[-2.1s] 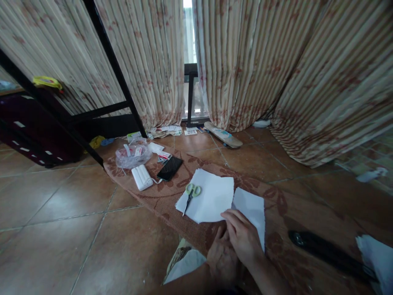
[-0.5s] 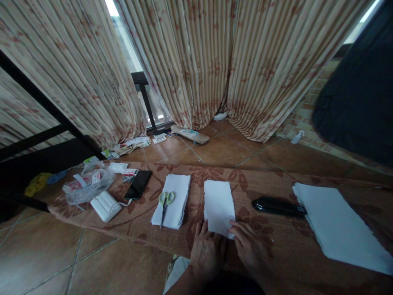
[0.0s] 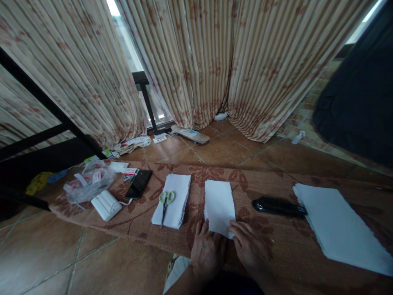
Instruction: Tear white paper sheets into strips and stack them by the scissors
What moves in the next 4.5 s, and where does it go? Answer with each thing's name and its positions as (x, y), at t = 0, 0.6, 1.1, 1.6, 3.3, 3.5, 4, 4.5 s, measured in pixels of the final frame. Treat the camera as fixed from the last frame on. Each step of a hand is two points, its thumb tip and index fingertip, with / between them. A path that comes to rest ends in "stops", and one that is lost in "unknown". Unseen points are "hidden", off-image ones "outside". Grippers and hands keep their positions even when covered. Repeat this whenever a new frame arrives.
white torn paper sheet: hidden hidden hidden (170, 202) (200, 201) (215, 204) (219, 206) (219, 206)
left hand: (224, 242)/(225, 243) (205, 228)/(209, 215) (229, 238)/(230, 225) (228, 240)/(229, 229) (226, 237)/(228, 228) (226, 239)/(229, 239) stops
right hand: (237, 235)/(227, 231) (242, 240)/(226, 230) (243, 236)/(229, 229) (181, 217)/(178, 216) (215, 220)/(209, 220) (231, 230)/(224, 228) (236, 234)/(227, 232) (236, 234)/(227, 233)

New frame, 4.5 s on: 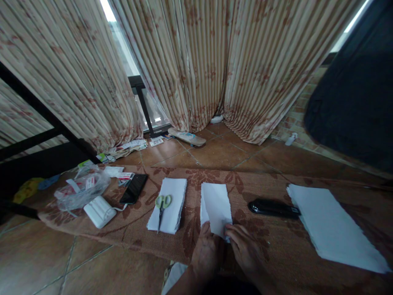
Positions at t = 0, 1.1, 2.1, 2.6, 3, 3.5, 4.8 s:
small stack of white paper pieces: (216, 211) (218, 211) (230, 213) (240, 220) (244, 217) (244, 217) hidden
left hand: (222, 243)/(226, 244) (208, 213)/(203, 207) (224, 215)/(215, 203) (240, 215)/(237, 215) (241, 212)/(238, 215) (238, 213)/(239, 217) unknown
right hand: (233, 238)/(223, 237) (235, 240)/(221, 233) (241, 215)/(232, 210) (245, 214)/(238, 214) (265, 217)/(261, 217) (257, 187)/(254, 189) (282, 187)/(276, 186)

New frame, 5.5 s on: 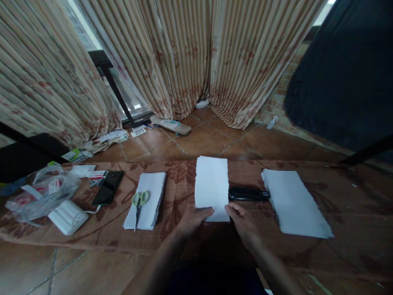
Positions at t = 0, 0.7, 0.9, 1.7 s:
small stack of white paper pieces: (212, 188) (218, 181) stops
left hand: (214, 209)/(214, 208) (216, 202)/(217, 203) (217, 202)/(218, 203) (217, 202)/(217, 200)
right hand: (226, 205)/(221, 206) (238, 172)/(236, 173) (235, 176)/(232, 177) (234, 178)/(230, 180)

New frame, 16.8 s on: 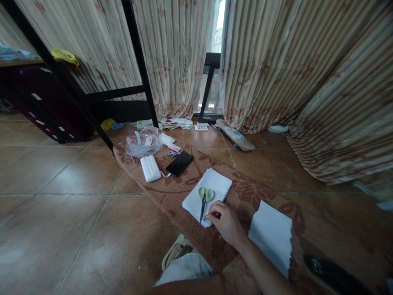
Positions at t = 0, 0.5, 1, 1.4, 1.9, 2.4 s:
white torn paper sheet: (208, 195) (209, 194) (254, 216) (271, 235) (273, 237) (274, 240)
right hand: (207, 216)/(209, 219) (209, 213)/(205, 214) (268, 251)/(258, 244) (285, 277)/(273, 269) (287, 281)/(273, 270) (292, 288)/(273, 268)

